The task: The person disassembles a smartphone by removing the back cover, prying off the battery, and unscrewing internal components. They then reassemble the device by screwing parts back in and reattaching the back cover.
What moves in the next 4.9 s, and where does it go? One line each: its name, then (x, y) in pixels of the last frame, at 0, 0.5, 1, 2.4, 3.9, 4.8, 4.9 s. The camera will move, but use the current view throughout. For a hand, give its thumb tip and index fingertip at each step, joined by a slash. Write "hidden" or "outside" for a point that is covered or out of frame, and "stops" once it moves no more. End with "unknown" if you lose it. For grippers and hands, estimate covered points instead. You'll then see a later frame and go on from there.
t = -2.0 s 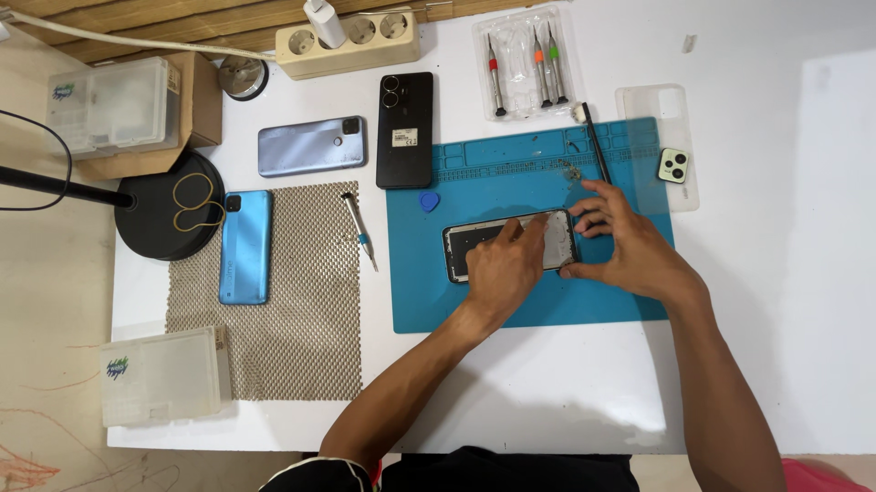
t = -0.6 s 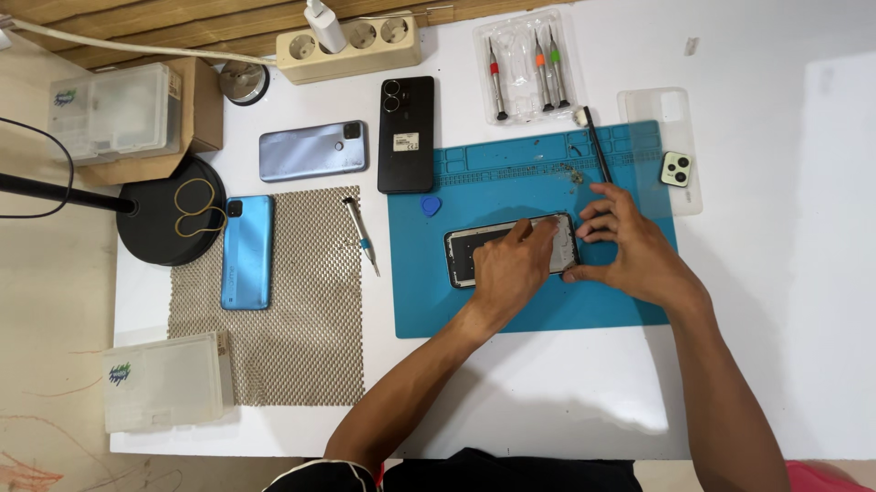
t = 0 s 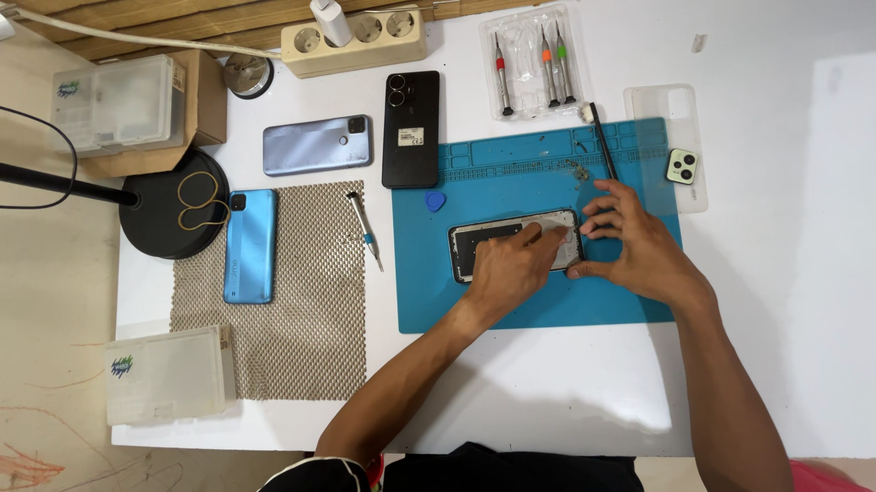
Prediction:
left hand: (553, 244)/(560, 230) (554, 254)/(562, 240) (562, 268)/(569, 253) (561, 267)/(574, 255) (544, 272)/(562, 265) (556, 270)/(571, 262) (553, 271)/(570, 263)
right hand: (566, 281)/(593, 180) (566, 282)/(587, 190) (569, 279)/(585, 195) (577, 241)/(579, 198) (575, 243)/(565, 213) (564, 242)/(559, 206) (563, 240)/(559, 206)

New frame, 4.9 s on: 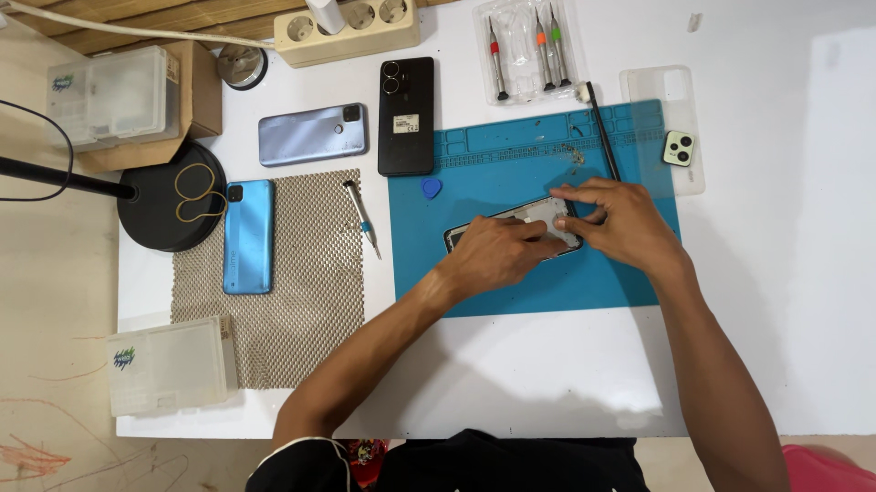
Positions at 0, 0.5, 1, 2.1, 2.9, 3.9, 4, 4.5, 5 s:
opened smartphone without back cover: (513, 235) (510, 238) (510, 238) (510, 235) (511, 235) (513, 237) (512, 241) (511, 239) (515, 188)
screwdriver with yellow band: hidden hidden hidden hidden hidden (465, 215) (440, 211) (428, 209) (420, 231)
left hand: (543, 256)/(559, 248) (507, 267)/(520, 260) (497, 271)/(508, 261) (502, 270)/(515, 257) (504, 268)/(517, 257) (469, 225)/(472, 204) (448, 214)/(447, 196) (471, 228)/(445, 199) (508, 229)/(490, 181)
right hand: (553, 225)/(548, 191) (539, 249)/(549, 198) (539, 248)/(551, 197) (540, 246)/(552, 196) (540, 245)/(554, 195) (540, 245)/(554, 195) (536, 263)/(552, 188) (534, 286)/(531, 207) (528, 223)/(546, 187)

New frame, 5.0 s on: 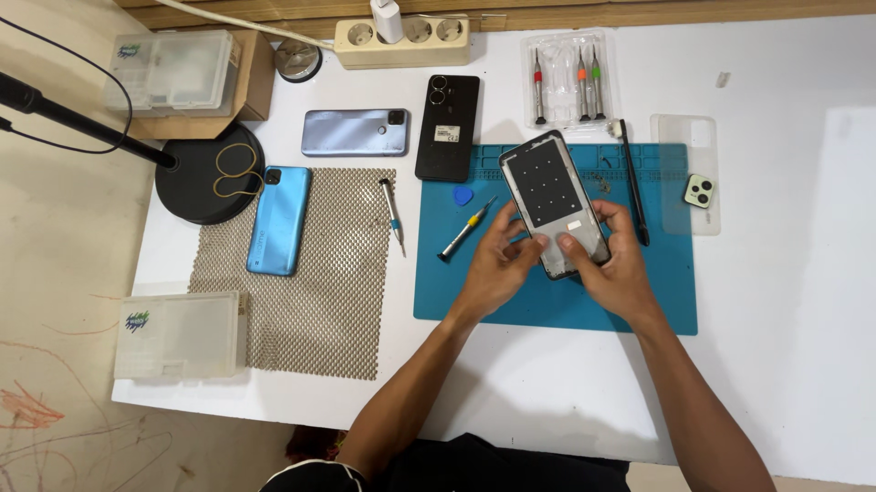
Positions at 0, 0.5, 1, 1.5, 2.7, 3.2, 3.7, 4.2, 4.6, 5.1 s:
opened smartphone without back cover: (554, 204) (548, 204) (555, 205) (559, 206) (545, 245) (554, 252) (550, 253) stops
screwdriver with yellow band: (467, 230) (467, 230) (467, 230) (467, 230) (467, 230) (464, 222) (462, 215) (490, 209) (526, 224) (523, 203)
left hand: (544, 241)/(530, 195) (518, 218)/(534, 210) (576, 273)/(565, 220) (542, 239)/(541, 203) (513, 239)/(527, 227) (539, 234)/(547, 227) (468, 247)/(456, 217) (483, 233)/(484, 224) (505, 233)/(511, 218) (531, 211)/(523, 180)
right hand: (562, 238)/(582, 207) (554, 243)/(561, 217) (578, 237)/(571, 198) (587, 234)/(578, 201) (614, 223)/(614, 193) (609, 248)/(613, 233) (607, 247)/(614, 231) (591, 233)/(591, 217) (564, 225)/(558, 210) (548, 239)/(549, 229)

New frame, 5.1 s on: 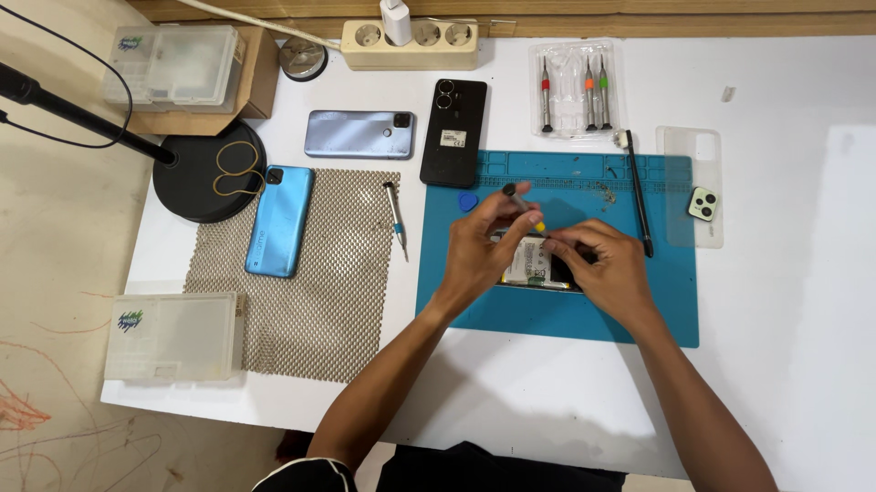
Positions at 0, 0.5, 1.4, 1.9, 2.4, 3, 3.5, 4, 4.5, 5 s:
screwdriver with yellow band: (528, 213) (574, 124) stops
screwdriver with blue band: (397, 220) (395, 215) (413, 212) (485, 191) (506, 178) (516, 160) (422, 179) (311, 235) (337, 252) (322, 255)
left hand: (535, 220)/(527, 189) (431, 226)/(400, 211) (418, 218)/(413, 218) (491, 199)/(454, 155) (518, 187)/(482, 139) (530, 172)/(499, 124) (437, 186)/(390, 143) (323, 237)/(264, 212) (366, 253)/(343, 253) (332, 251)/(337, 263)
right hand: (550, 249)/(551, 239) (570, 161)/(573, 161) (632, 166)/(620, 160) (589, 315)/(586, 231) (587, 256)/(590, 230) (634, 207)/(635, 201) (554, 248)/(553, 236) (417, 263)/(415, 254) (358, 225)/(370, 222) (352, 227)/(345, 218)

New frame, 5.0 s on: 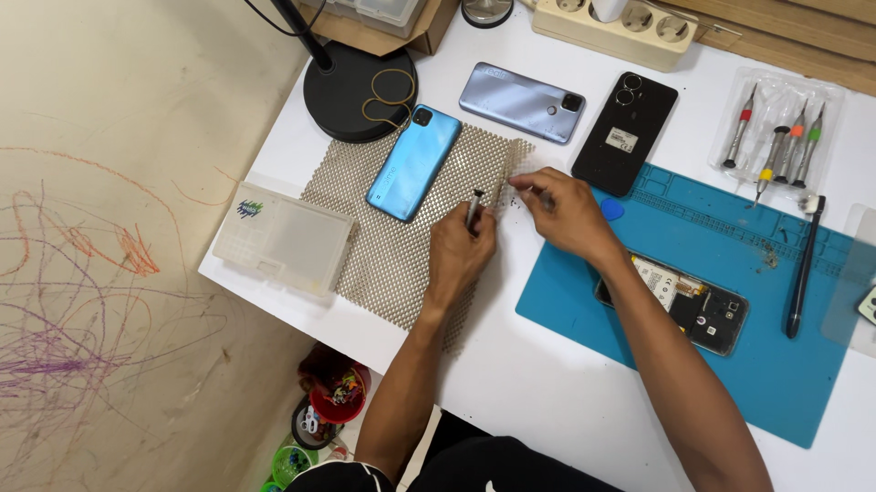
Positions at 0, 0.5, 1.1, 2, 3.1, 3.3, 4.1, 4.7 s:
screwdriver with blue band: (472, 212) (459, 208) (482, 205) (520, 207) (692, 196) (715, 196) (760, 234) (798, 257)
beige mesh mat: (408, 227) (406, 224) (406, 226) (409, 216) (440, 219) stops
left hand: (488, 212)/(484, 226) (474, 204)/(465, 208) (494, 211)/(483, 191) (527, 210)/(520, 202) (694, 212)/(703, 199) (719, 209)/(728, 186) (758, 248)/(762, 189) (785, 282)/(820, 228)
right hand: (519, 197)/(513, 184) (509, 207)/(513, 199) (523, 205)/(522, 197) (664, 203)/(665, 202) (745, 277)/(752, 258) (759, 279)/(767, 259) (750, 288)/(772, 260) (759, 305)/(780, 272)

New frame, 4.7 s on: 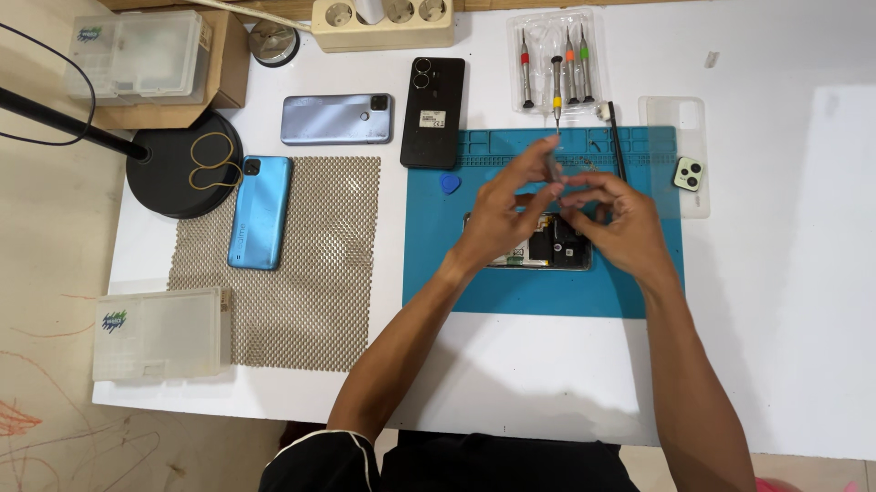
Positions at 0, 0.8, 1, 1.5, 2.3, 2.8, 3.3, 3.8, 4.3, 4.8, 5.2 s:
opened smartphone without back cover: (528, 241) (528, 241) (528, 241) (528, 241) (528, 241) (527, 241) (508, 239) stops
screwdriver with blue band: (556, 168) (573, 203) (566, 198) (568, 197) (568, 203) (558, 194) (518, 155) (519, 152) (543, 170) (550, 175) (559, 181)
left hand: (560, 192)/(555, 138) (568, 219)/(587, 180) (564, 214)/(582, 178) (565, 209)/(586, 181) (574, 222)/(587, 182) (566, 209)/(578, 166) (527, 165)/(512, 109) (530, 161)/(512, 103) (554, 184)/(540, 123) (557, 192)/(543, 135) (564, 202)/(557, 139)
right hand: (569, 217)/(571, 182) (573, 222)/(573, 173) (564, 219)/(574, 166) (564, 219)/(586, 152) (558, 218)/(575, 158) (567, 289)/(584, 187) (563, 206)/(567, 197) (561, 198)/(570, 195) (564, 225)/(574, 207) (565, 224)/(578, 198) (567, 222)/(580, 198)

